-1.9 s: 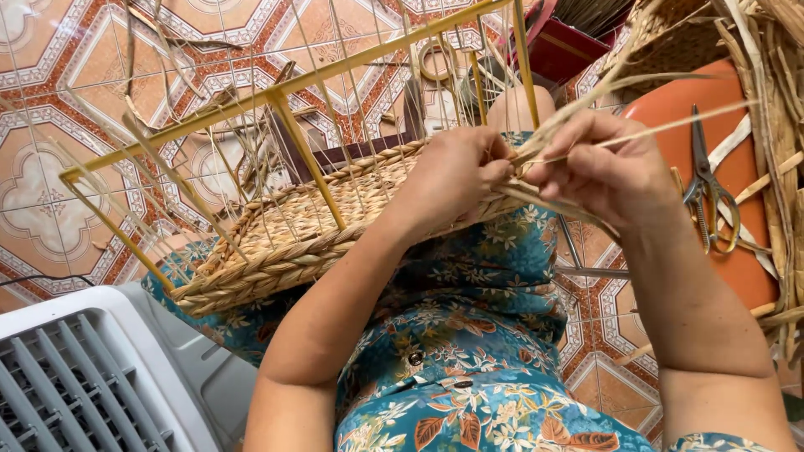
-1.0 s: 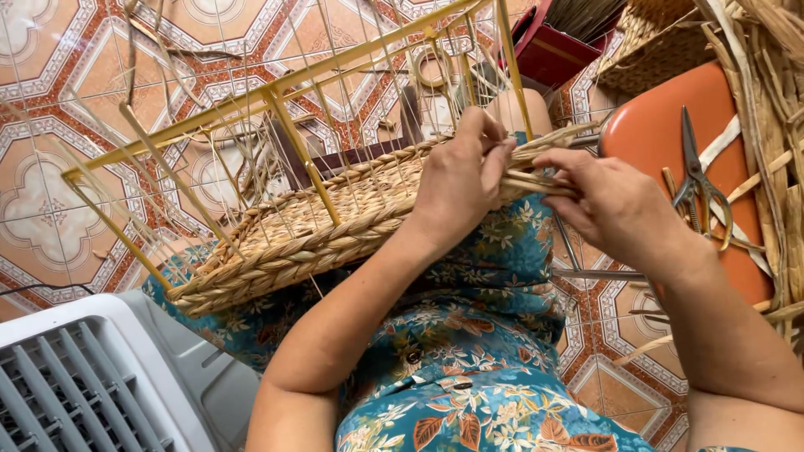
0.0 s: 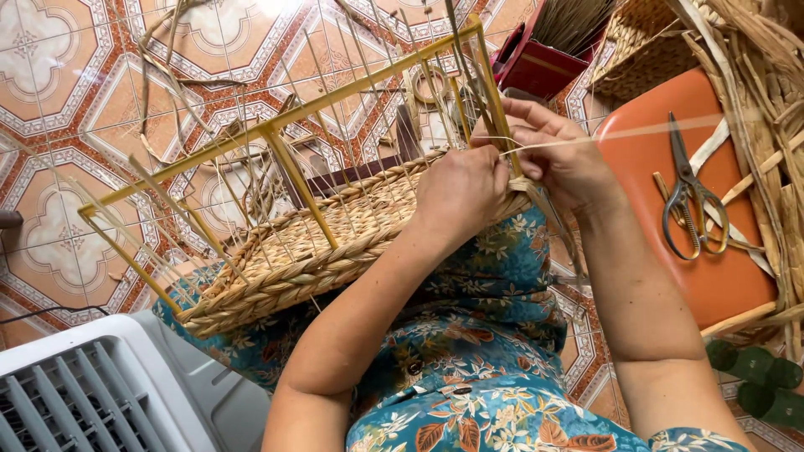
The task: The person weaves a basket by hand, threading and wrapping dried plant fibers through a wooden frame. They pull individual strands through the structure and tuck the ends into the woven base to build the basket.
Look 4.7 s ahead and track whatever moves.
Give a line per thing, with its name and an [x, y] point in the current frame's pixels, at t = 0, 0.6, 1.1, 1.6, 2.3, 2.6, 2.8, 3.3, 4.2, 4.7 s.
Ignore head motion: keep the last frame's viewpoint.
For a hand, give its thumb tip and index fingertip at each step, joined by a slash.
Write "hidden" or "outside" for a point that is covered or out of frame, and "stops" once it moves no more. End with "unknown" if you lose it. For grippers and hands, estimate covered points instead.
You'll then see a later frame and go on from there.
woven basket with yellow frame: [327, 207] [326, 202] [315, 199] [324, 201] [239, 137] [302, 100] [314, 161] [321, 249] [287, 265] [264, 278]
left hand: [506, 156]/[491, 171] [496, 149]/[497, 147] [492, 164]/[501, 145] [496, 145]/[498, 137] outside/[358, 17] [182, 93]/[160, 133] [224, 262]/[205, 255] [242, 372]/[219, 348] [251, 362]/[241, 355] [245, 359]/[244, 338]
right hand: [515, 131]/[497, 103] [533, 116]/[524, 121] [652, 114]/[627, 106] [541, 132]/[530, 118] [501, 106]/[486, 92] [506, 14]/[452, 18] [484, 90]/[468, 82] [477, 247]/[475, 224] [275, 315]/[268, 311] [295, 351]/[279, 330]

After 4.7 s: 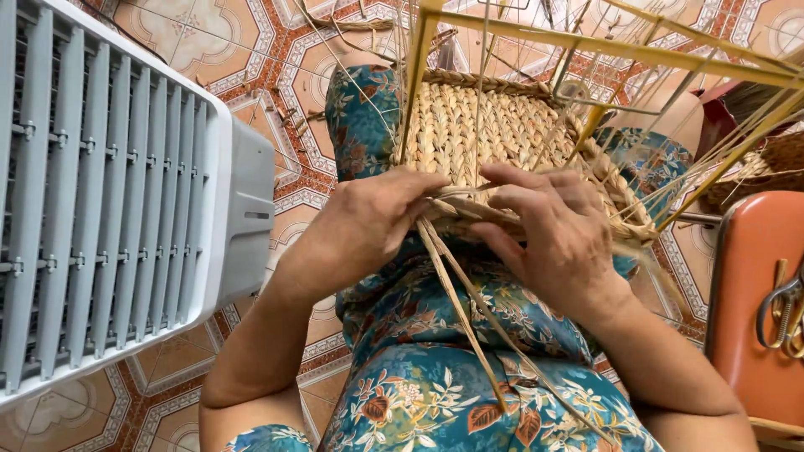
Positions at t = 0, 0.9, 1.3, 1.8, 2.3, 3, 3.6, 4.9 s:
woven basket with yellow frame: [521, 138] [522, 140] [525, 145] [529, 142] [542, 142] [573, 142] stops
left hand: [430, 200]/[441, 181] [456, 217]/[460, 205] [446, 197]/[449, 192] [456, 200]/[465, 183] [428, 169]/[445, 170] [434, 187]/[429, 160] [441, 176]/[428, 151] [402, 150]/[372, 118]
right hand: [476, 225]/[499, 194] [485, 227]/[481, 204] [472, 231]/[468, 223] [505, 221]/[504, 211] [704, 190]/[688, 171] outside outside outside

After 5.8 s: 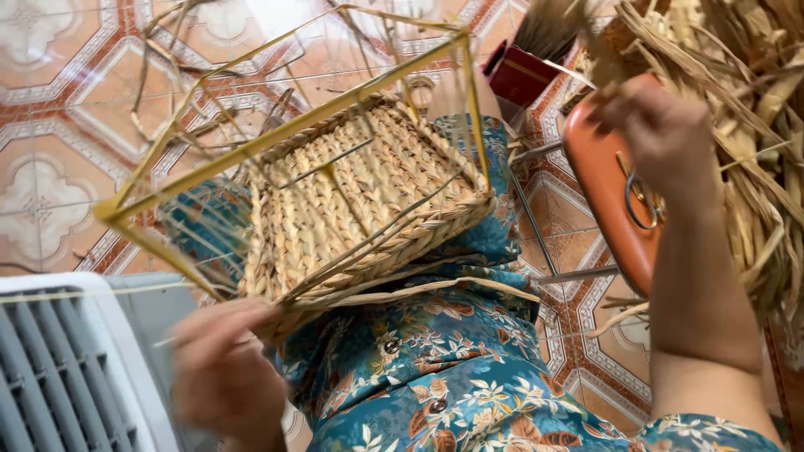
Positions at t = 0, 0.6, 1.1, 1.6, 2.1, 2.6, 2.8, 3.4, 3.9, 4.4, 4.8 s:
woven basket with yellow frame: [345, 188] [310, 215] [310, 215] [310, 215] [297, 220] [295, 219] [295, 220] [303, 216] [310, 212] [305, 211] [304, 213]
bunch of dried fiber strands: [603, 69] [361, 277] [349, 293] [346, 323] [369, 299] [374, 298] [374, 303] [387, 291] [289, 263] [383, 319] [336, 287]
left hand: [242, 332]/[249, 308] [303, 294]/[308, 277] [322, 320]/[297, 295] [325, 351]/[314, 337] [256, 330]/[228, 314] [253, 354]/[238, 355] [257, 361]/[241, 364] [252, 328]/[247, 313] [273, 323]/[264, 314] [267, 334]/[263, 317] [273, 321]/[275, 306]
right hand: [617, 106]/[597, 104] [403, 289]/[385, 276] [387, 297]/[373, 275] [372, 320]/[361, 305] [311, 331]/[299, 318] [272, 340]/[241, 307] [265, 342]/[259, 324] [323, 328]/[317, 317] [302, 307]/[263, 293] [298, 330]/[295, 307] [329, 309]/[319, 280]

